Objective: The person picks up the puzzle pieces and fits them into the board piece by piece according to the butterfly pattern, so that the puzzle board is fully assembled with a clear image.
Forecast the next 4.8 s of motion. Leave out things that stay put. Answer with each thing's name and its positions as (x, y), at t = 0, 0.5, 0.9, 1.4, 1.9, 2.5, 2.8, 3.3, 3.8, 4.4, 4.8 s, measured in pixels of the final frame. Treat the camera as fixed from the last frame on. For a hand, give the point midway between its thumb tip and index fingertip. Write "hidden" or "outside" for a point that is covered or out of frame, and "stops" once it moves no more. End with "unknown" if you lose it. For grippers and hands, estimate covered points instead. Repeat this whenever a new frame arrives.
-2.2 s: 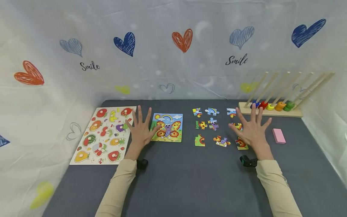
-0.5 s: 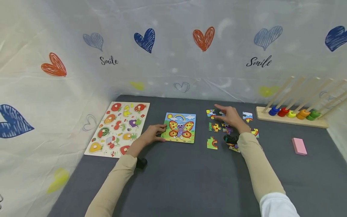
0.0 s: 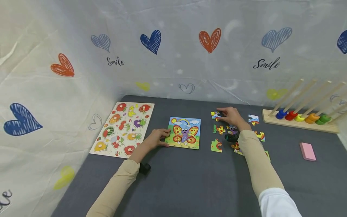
sun corner puzzle piece: (216, 116) (216, 116) (216, 114) (209, 117) (197, 121) (186, 123) (182, 123) (177, 122) stops
right hand: (216, 114) (217, 115) (218, 114) (213, 116) (200, 120) (189, 122) (184, 122) (179, 121) (177, 121) stops

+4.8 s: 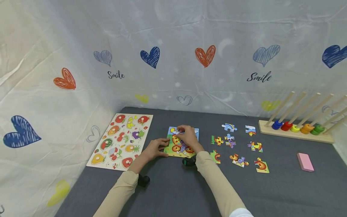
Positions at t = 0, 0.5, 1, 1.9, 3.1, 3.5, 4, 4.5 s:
right hand: (174, 132) (175, 132) (177, 134) (174, 134) (204, 127) (217, 126) (231, 126) (232, 128)

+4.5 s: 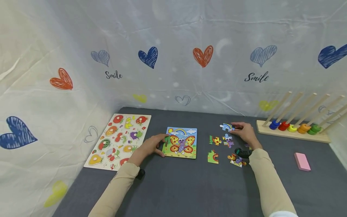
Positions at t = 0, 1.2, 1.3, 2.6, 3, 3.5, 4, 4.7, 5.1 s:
blue rainbow puzzle piece: (227, 127) (228, 129) (227, 129) (194, 131) (183, 132) (179, 132) stops
right hand: (230, 128) (231, 128) (230, 128) (196, 130) (186, 131) (182, 132) stops

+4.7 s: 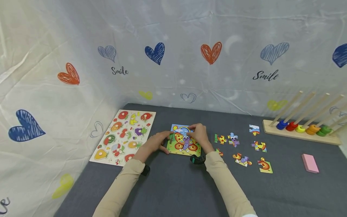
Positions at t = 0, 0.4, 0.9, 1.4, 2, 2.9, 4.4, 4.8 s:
cloud corner puzzle piece: hidden hidden hidden (255, 129) (255, 129) (251, 131) (220, 133) (206, 131)
right hand: (186, 131) (186, 131) (192, 127) (227, 124) (255, 128) (251, 131) (223, 133) (208, 131)

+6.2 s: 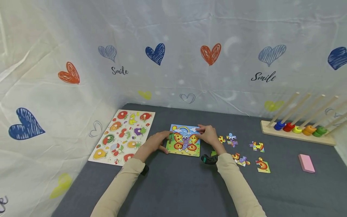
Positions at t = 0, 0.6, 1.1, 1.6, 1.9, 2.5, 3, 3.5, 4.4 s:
yellow wing and greenery puzzle piece: (222, 139) (222, 139) (222, 139) (222, 139) (216, 141) (215, 139) (217, 137) (208, 138) (183, 138)
right hand: (194, 132) (203, 130) (221, 131) (223, 138) (217, 139) (216, 139) (217, 138) (209, 138) (184, 139)

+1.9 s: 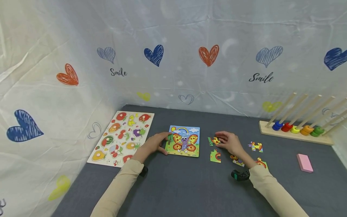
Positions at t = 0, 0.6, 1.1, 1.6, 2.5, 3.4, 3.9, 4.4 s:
yellow wing and greenery puzzle piece: (215, 141) (214, 139) (216, 137) (207, 138) (182, 139) (174, 137) stops
right hand: (216, 140) (215, 139) (216, 139) (208, 139) (183, 140) (175, 139) (175, 139) (182, 137)

